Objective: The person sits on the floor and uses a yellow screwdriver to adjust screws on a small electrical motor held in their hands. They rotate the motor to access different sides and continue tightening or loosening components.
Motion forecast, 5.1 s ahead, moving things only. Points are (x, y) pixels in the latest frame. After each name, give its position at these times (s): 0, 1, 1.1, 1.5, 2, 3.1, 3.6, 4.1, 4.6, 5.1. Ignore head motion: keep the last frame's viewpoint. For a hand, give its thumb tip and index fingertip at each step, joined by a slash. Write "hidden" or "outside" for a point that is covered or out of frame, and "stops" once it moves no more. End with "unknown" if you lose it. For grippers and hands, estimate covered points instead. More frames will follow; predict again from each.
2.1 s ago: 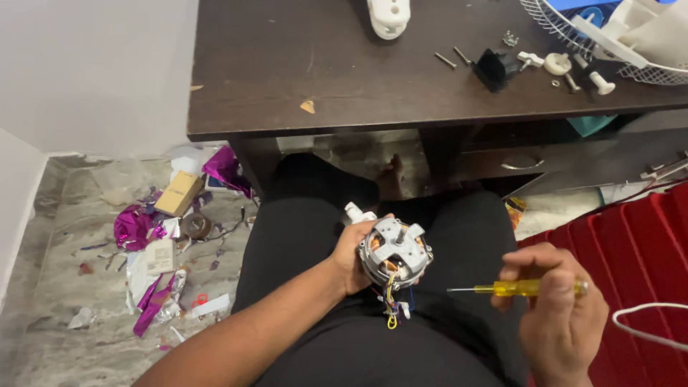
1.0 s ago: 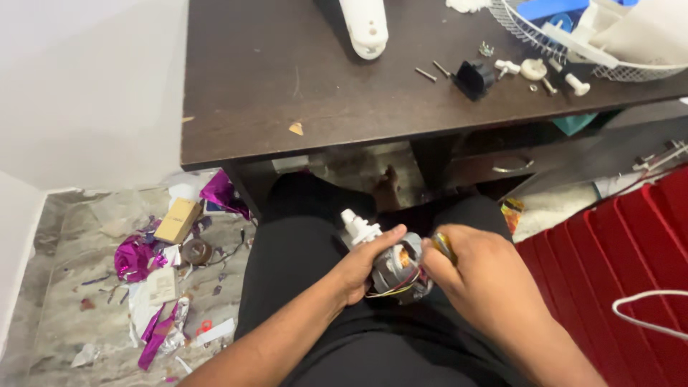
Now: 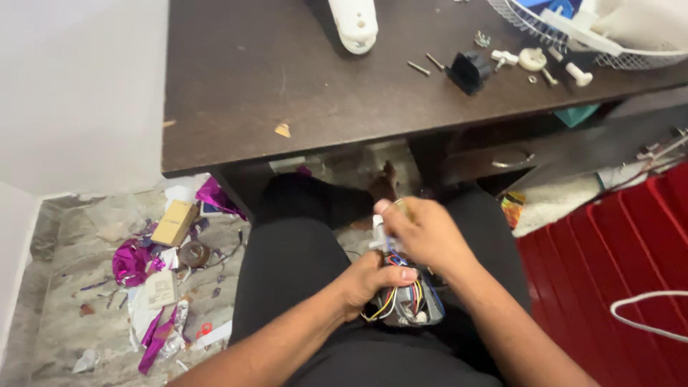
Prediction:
grey electric fan motor with wires: (410, 297) (377, 241) (375, 236) (361, 216) (366, 219) (375, 256) (376, 255) (380, 262) (381, 270) (389, 271)
yellow screwdriver: (402, 209) (448, 256) (444, 251) (382, 294) (378, 297) (460, 275) (451, 256) (448, 262) (447, 248) (449, 251)
left hand: (413, 272)/(421, 264) (362, 220)/(376, 220) (361, 215)/(372, 219) (332, 201)/(356, 206) (315, 207)/(357, 202) (336, 227)/(386, 224) (341, 231)/(380, 225) (350, 238)/(383, 229) (354, 248)/(394, 237) (366, 238)/(392, 240)
right hand: (384, 201)/(394, 227) (404, 248)/(415, 242) (400, 246)/(403, 239) (368, 306)/(359, 293) (362, 310)/(365, 310) (477, 274)/(486, 245) (464, 255)/(477, 226) (456, 257)/(467, 228) (428, 261)/(450, 220) (451, 244)/(459, 211)

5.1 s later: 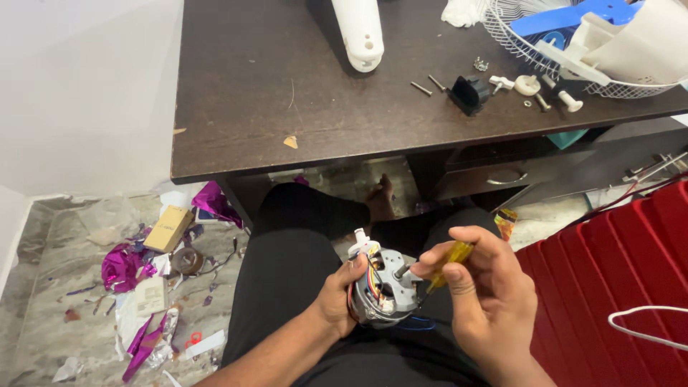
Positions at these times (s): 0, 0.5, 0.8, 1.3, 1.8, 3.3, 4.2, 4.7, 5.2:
grey electric fan motor with wires: (385, 288) (378, 281) (382, 284) (372, 273) (374, 278) (371, 269) stops
yellow screwdriver: (445, 270) (448, 264) (443, 259) (438, 262) stops
left hand: (364, 254)/(388, 257) (351, 245)/(381, 254) (356, 249)/(389, 257) (342, 236)/(381, 244) (349, 242)/(381, 249) (341, 232)/(378, 240) stops
right hand: (447, 264)/(456, 231) (440, 261)/(453, 227) (448, 253)/(440, 217) (447, 261)/(452, 228) (435, 252)/(437, 220) (434, 266)/(439, 236) (436, 256)/(439, 227) (439, 259)/(436, 231) (445, 254)/(444, 223)

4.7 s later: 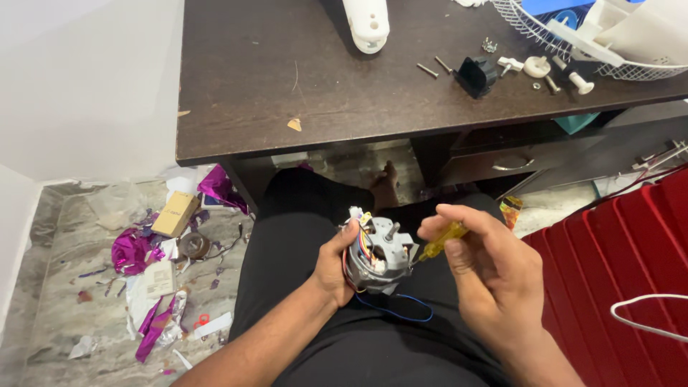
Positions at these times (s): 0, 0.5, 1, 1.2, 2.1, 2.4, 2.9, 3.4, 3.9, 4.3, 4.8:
right hand: (445, 240)/(442, 211) (451, 234)/(451, 203) (450, 235)/(444, 202) (467, 225)/(455, 195) (436, 242)/(448, 205) (450, 236)/(447, 207) (449, 241)/(457, 213) (448, 241)/(451, 211) (448, 242)/(460, 200) (437, 245)/(450, 208) (439, 246)/(448, 206)

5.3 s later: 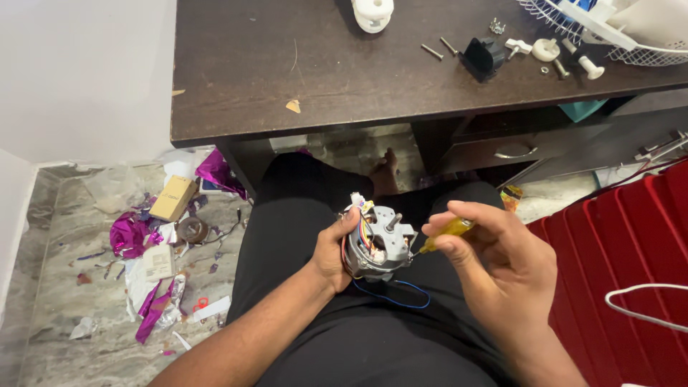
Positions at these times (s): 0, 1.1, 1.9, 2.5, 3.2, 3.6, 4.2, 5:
yellow screwdriver: (443, 235) (449, 243) (461, 239) (464, 237) (455, 239) (453, 240) (456, 235) (455, 225)
right hand: (442, 237)/(454, 205) (455, 239)/(456, 214) (448, 244)/(466, 202) (470, 236)/(477, 205) (457, 237)/(469, 197) (452, 239)/(465, 199) (452, 235)/(467, 199) (453, 231)/(449, 195)

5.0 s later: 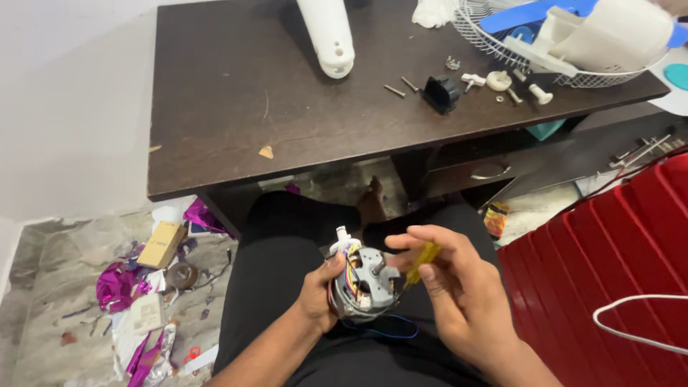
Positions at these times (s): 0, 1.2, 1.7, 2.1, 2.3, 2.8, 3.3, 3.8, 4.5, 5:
yellow screwdriver: (421, 261) (419, 272) (417, 270) (422, 275) (421, 271) (418, 267) (421, 272) (425, 282) (422, 273) (419, 274)
right hand: (421, 267)/(414, 233) (420, 270)/(416, 240) (414, 278)/(420, 237) (410, 281)/(426, 244) (413, 276)/(414, 239) (402, 278)/(409, 238) (412, 277)/(416, 239) (429, 278)/(434, 249) (424, 275)/(427, 240) (426, 273)/(424, 238)

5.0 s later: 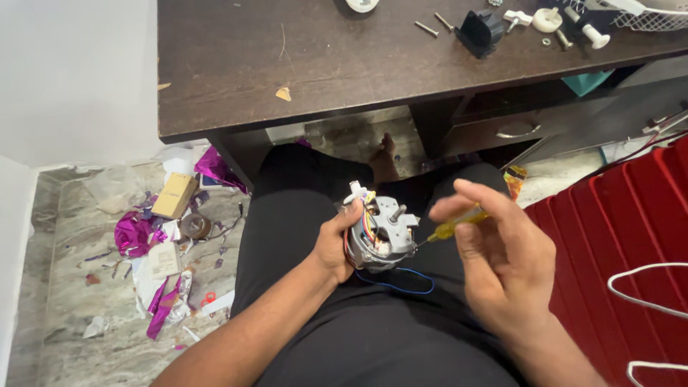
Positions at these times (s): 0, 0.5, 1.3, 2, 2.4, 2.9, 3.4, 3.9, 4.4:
yellow screwdriver: (450, 227) (449, 230) (446, 223) (447, 223) (452, 221) (447, 221) (444, 214) (448, 215) (454, 223)
left hand: (356, 199)/(385, 204) (356, 201)/(388, 204) (346, 197)/(381, 202) (357, 206)/(381, 204) (347, 197)/(379, 203) (342, 191)/(378, 198) (350, 195)/(384, 202) (358, 195)/(390, 202) (363, 202)/(389, 204)
right hand: (458, 226)/(460, 187) (453, 226)/(460, 193) (435, 226)/(450, 190) (439, 220)/(450, 185) (441, 225)/(462, 182) (442, 225)/(454, 189) (445, 214)/(446, 184) (447, 217)/(451, 181) (439, 221)/(461, 187)

